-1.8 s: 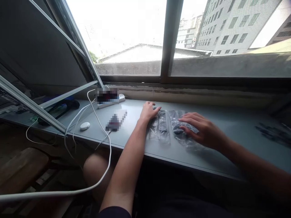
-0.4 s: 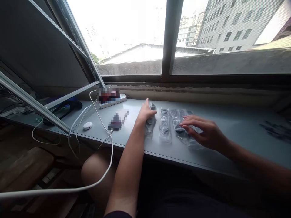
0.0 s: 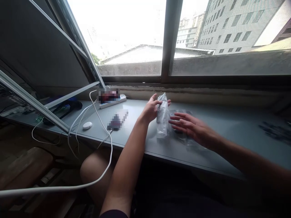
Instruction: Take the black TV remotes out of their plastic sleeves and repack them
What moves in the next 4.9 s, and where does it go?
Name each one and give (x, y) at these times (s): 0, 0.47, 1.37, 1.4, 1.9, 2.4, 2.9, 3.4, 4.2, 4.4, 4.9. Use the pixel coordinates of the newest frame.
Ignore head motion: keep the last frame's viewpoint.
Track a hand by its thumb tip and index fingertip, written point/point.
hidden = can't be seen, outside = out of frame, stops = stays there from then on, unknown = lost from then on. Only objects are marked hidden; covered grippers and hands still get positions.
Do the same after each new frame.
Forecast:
black TV remote: (162, 113) (178, 116) (179, 119) (179, 119) (180, 120) (180, 120) (178, 117) (181, 121) (176, 122) (172, 120) (175, 121)
clear plastic sleeve: (162, 116) (179, 118) (180, 120) (180, 120) (181, 121) (180, 119) (173, 112) (175, 113) (170, 112) (165, 111) (166, 109)
left hand: (163, 102)/(157, 94) (170, 98)/(172, 101) (172, 100)/(174, 108) (172, 100)/(174, 109) (173, 99)/(176, 107) (175, 99)/(178, 108) (168, 95)/(173, 101) (170, 97)/(175, 105) (172, 102)/(175, 110) (169, 100)/(174, 107) (172, 102)/(174, 109)
right hand: (179, 119)/(173, 114) (173, 118)/(173, 119) (175, 118)/(176, 120) (175, 118)/(176, 120) (174, 118)/(175, 121) (174, 118)/(174, 122) (175, 119)/(174, 121) (175, 119)/(175, 120) (174, 117)/(172, 120) stops

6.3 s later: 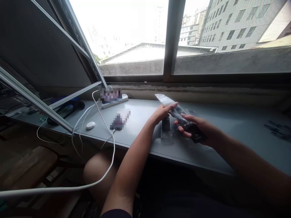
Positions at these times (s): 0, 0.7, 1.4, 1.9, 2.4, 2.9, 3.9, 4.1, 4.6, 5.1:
black TV remote: (187, 124) (189, 125) (194, 118) (192, 121) (190, 124) (191, 123) (190, 123) (190, 122) (187, 118) (190, 116)
clear plastic sleeve: (172, 107) (168, 105) (168, 101) (165, 100) (162, 107) (159, 110) (137, 121) (139, 119) stops
left hand: (178, 103)/(176, 110) (174, 100)/(177, 104) (170, 96)/(176, 96) (163, 96)/(170, 97) (147, 97)/(151, 95) (153, 101)/(148, 98) (147, 111)/(145, 109) (151, 108)/(148, 103) (164, 107)/(164, 105) (164, 107)/(164, 105)
right hand: (180, 115)/(177, 122) (181, 115)/(176, 119) (186, 112)/(180, 109) (183, 114)/(176, 114) (180, 117)/(173, 118) (181, 116)/(175, 116) (188, 109)/(175, 117) (188, 110)/(177, 115) (186, 115)/(177, 113) (188, 110)/(177, 111)

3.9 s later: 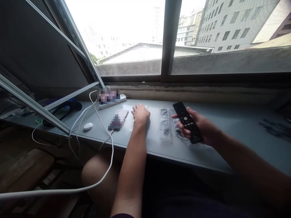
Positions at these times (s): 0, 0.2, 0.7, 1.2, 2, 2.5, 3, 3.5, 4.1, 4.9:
black TV remote: (187, 122) (188, 122) (185, 118) (188, 116) (188, 113) (187, 111) (187, 113) (184, 116) (186, 112) (185, 115)
left hand: (145, 111)/(144, 109) (149, 108)/(146, 104) (162, 107)/(162, 105) stops
right hand: (185, 109)/(173, 117) (186, 110)/(175, 115) (184, 114)/(175, 113) (186, 110)/(175, 111) (187, 110)/(178, 109) (187, 110)/(180, 108) (188, 109)/(178, 107) (186, 109)/(179, 111) stops

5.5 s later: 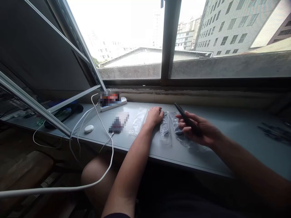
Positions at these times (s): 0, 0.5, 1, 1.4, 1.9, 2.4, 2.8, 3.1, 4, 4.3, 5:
right hand: (185, 114)/(178, 113) (187, 114)/(178, 111) (187, 112)/(179, 113) (181, 119)/(179, 110) (178, 122)/(180, 115) (179, 122)/(178, 117) (182, 114)/(180, 116) (188, 112)/(179, 114) (186, 113)/(180, 112) (182, 117)/(180, 115) (179, 120)/(179, 114)

